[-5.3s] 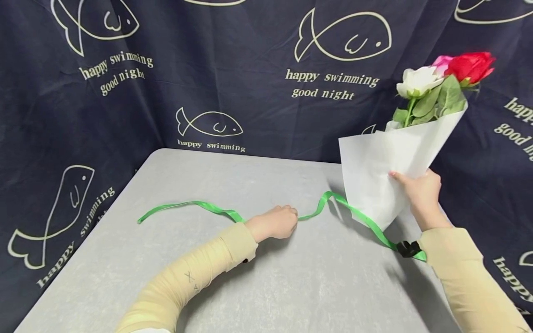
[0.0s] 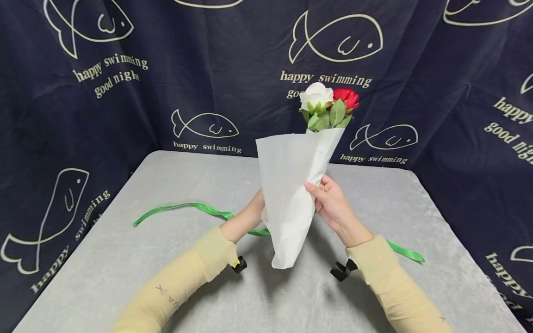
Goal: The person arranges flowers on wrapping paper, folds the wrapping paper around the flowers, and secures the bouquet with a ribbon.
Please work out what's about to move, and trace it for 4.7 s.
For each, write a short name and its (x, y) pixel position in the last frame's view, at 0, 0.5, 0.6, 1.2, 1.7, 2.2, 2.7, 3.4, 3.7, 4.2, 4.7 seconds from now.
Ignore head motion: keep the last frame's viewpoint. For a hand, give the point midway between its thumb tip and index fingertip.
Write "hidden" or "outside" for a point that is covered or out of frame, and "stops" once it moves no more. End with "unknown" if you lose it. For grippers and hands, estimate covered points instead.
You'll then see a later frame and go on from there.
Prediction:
rose bouquet wrapped in white paper: (303, 174) (310, 170) (312, 170) (308, 162) (311, 162) (308, 160) (299, 170) (315, 159) (315, 157) (314, 155) (312, 153)
right hand: (311, 181) (321, 182) (323, 181) (321, 179) (322, 176) (315, 177) (308, 184) (314, 171) stops

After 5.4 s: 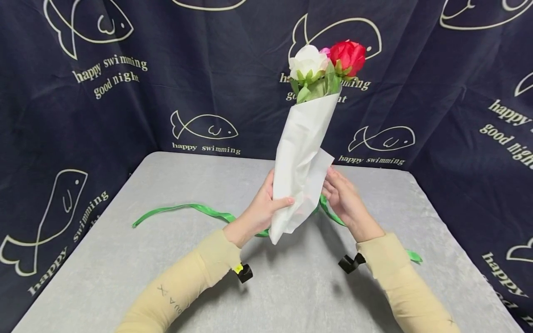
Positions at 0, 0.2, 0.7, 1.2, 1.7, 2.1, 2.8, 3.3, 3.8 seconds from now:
rose bouquet wrapped in white paper: (303, 143) (304, 148) (302, 149) (303, 149) (300, 152) (300, 151) (308, 152) (313, 154) (313, 157)
left hand: (297, 183) (297, 186) (293, 190) (291, 190) (290, 193) (290, 193) (297, 196) (298, 200) (304, 210)
right hand: (331, 166) (329, 167) (328, 162) (327, 162) (327, 161) (330, 156) (319, 158) (321, 158) (324, 158)

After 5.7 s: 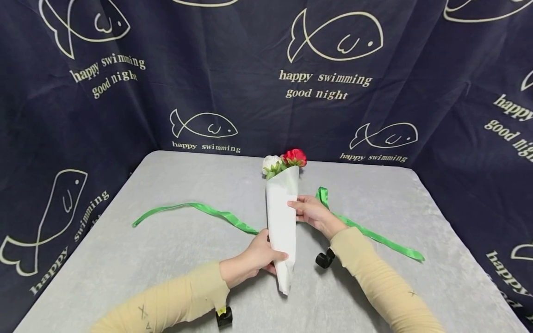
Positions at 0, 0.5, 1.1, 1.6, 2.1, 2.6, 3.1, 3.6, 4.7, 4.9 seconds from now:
green satin ribbon: (254, 231) (254, 231) (254, 231) (254, 231) (254, 231) (254, 231) (299, 220) (299, 220) (297, 231) (296, 232)
left hand: (288, 247) (288, 251) (290, 255) (290, 246) (290, 263) unknown
right hand: (292, 202) (299, 205) (294, 222) (290, 222) (290, 220) (302, 214) (326, 213) (349, 185) (347, 178) (348, 174)

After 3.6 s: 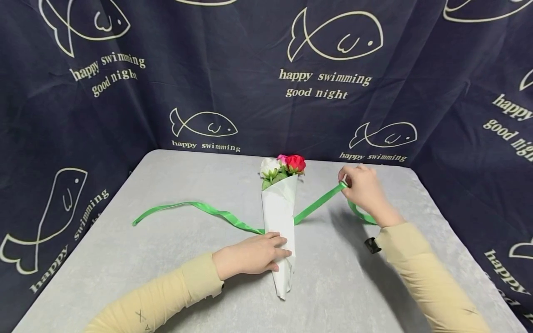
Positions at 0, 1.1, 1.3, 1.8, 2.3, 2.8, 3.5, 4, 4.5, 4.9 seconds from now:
green satin ribbon: (300, 217) (300, 226) (299, 227) (298, 231) (309, 233) (262, 226) (304, 224) (303, 226) (297, 220) (298, 205)
left hand: (290, 263) (291, 260) (292, 256) (294, 253) (266, 222) (237, 218) (240, 199) (249, 190) (256, 181) (270, 177)
right hand: (349, 184) (347, 177) (348, 173) (340, 175) (337, 174) (339, 175) (346, 176) (344, 175) (334, 174) (319, 176)

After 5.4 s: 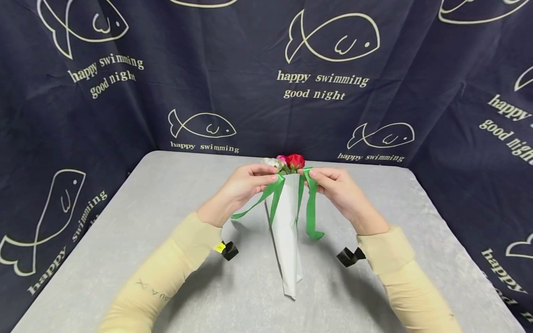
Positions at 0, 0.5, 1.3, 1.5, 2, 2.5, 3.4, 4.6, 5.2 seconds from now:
left hand: (282, 176) (294, 178) (300, 183) (301, 184) (297, 184) (296, 186) (293, 195) (292, 191) (297, 197)
right hand: (310, 174) (305, 178) (301, 177) (301, 178) (304, 179) (306, 183) (309, 183) (305, 183) (303, 184)

